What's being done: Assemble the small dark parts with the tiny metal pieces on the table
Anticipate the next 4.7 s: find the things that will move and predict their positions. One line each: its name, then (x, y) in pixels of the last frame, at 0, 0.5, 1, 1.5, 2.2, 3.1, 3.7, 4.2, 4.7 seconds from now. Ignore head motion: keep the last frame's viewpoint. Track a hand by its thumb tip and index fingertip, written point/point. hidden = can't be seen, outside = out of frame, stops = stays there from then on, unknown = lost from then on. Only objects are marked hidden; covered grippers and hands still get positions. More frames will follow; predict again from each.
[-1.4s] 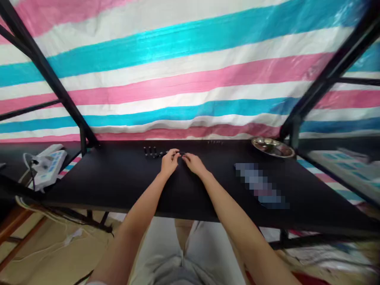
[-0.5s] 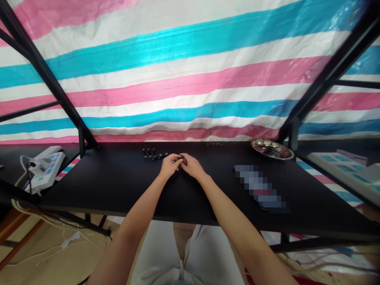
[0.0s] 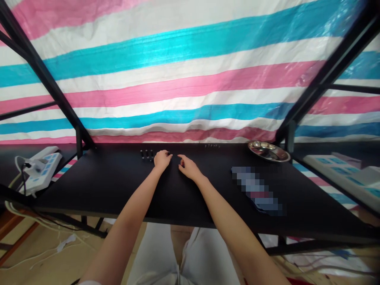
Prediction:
small dark bolt-like part: (170, 154) (169, 153) (169, 152) (169, 152) (169, 152) (169, 152) (170, 152) (181, 155) (182, 158)
left hand: (172, 155)/(170, 156) (172, 156)/(169, 156) (170, 161)/(168, 159) (177, 170)/(178, 164) (177, 170)/(178, 164) (170, 159)/(172, 157) (174, 157)/(176, 151) (180, 159)/(180, 155) (179, 160)/(180, 159)

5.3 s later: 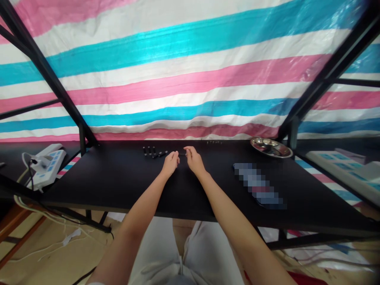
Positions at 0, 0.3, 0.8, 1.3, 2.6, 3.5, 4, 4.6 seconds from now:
small dark bolt-like part: (182, 155) (181, 154) (181, 154) (184, 150) (192, 149) (193, 143) stops
left hand: (178, 151)/(178, 161) (177, 150)/(176, 159) (176, 152)/(174, 159) (178, 152)/(177, 155) (182, 161)/(183, 164) (184, 163)/(186, 165) (162, 151)/(163, 146) (164, 157)/(164, 154)
right hand: (187, 150)/(183, 149) (186, 151)/(182, 149) (186, 151)/(182, 149) (191, 148)/(186, 149) (189, 149)/(192, 152) (194, 147)/(192, 146) (197, 150)/(197, 145) (186, 160)/(183, 158)

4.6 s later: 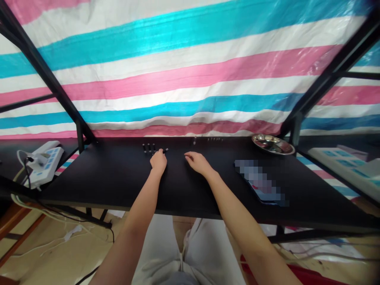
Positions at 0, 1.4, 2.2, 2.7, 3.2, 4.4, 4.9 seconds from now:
small dark bolt-like part: (164, 150) (187, 154) (187, 152) (182, 151) (182, 153) (194, 143) (194, 141)
left hand: (164, 154)/(164, 151) (183, 154)/(184, 155) (176, 147)/(175, 157) (181, 151)/(179, 152) (183, 153)/(181, 154) (176, 155)/(176, 158) (177, 156)/(177, 159)

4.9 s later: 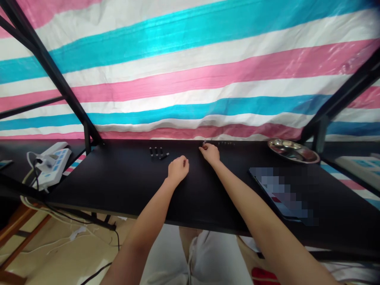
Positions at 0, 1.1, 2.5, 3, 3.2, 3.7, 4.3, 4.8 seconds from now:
small dark bolt-like part: (164, 156) (164, 156) (172, 160) (196, 161) (198, 161) (198, 161) (195, 161) (192, 158)
left hand: (186, 161)/(187, 164) (187, 161)/(187, 164) (172, 160)/(171, 159) (196, 165)/(195, 161) (195, 164)/(195, 159) (194, 161)/(193, 160) (191, 154)/(186, 166) (184, 151)/(182, 162)
right hand: (200, 148)/(201, 149) (203, 149)/(205, 149) (197, 160)/(193, 159) (199, 156)/(194, 155) (203, 153)/(197, 153) (201, 153)/(197, 153) (201, 154)/(196, 152) (199, 156)/(194, 154)

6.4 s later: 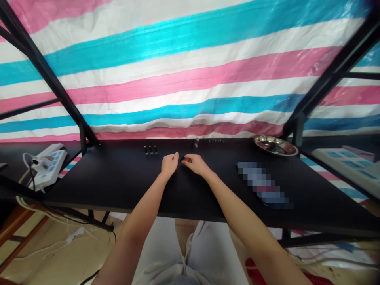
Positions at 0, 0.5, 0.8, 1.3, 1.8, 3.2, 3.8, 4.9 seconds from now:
small dark bolt-like part: (183, 158) (194, 145) stops
small dark bolt-like part: (156, 150) (156, 150) (156, 150) (156, 150) (156, 150) (164, 150) (185, 154) (184, 154)
left hand: (178, 153)/(176, 164) (179, 155)/(176, 164) (179, 156)/(177, 165) (180, 156)/(177, 165) (180, 156)/(178, 165) (167, 150)/(166, 150) (187, 155)/(183, 154) (182, 153)/(184, 154)
right hand: (182, 161)/(186, 163) (192, 149)/(193, 150) (192, 148)/(193, 149) (197, 151)/(197, 150) (195, 148)/(196, 149) (188, 157)/(185, 156) (189, 150)/(187, 151) (185, 153)/(185, 155)

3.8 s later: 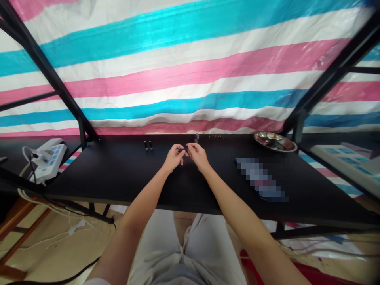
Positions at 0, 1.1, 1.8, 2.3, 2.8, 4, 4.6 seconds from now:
small dark bolt-like part: (185, 149) (184, 148) (183, 151) (189, 151) (194, 144) (189, 153) (190, 150)
left hand: (187, 150)/(183, 149) (182, 148)/(183, 149) (181, 148)/(179, 148) (178, 151)/(178, 148) (175, 152)/(177, 149) (177, 153)/(179, 149) (186, 151)/(188, 150)
right hand: (189, 145)/(187, 146) (185, 148)/(185, 150) (183, 154)/(183, 155) (186, 151)/(187, 152) (191, 146)/(192, 147) (195, 147)/(195, 147) (196, 146)/(197, 147)

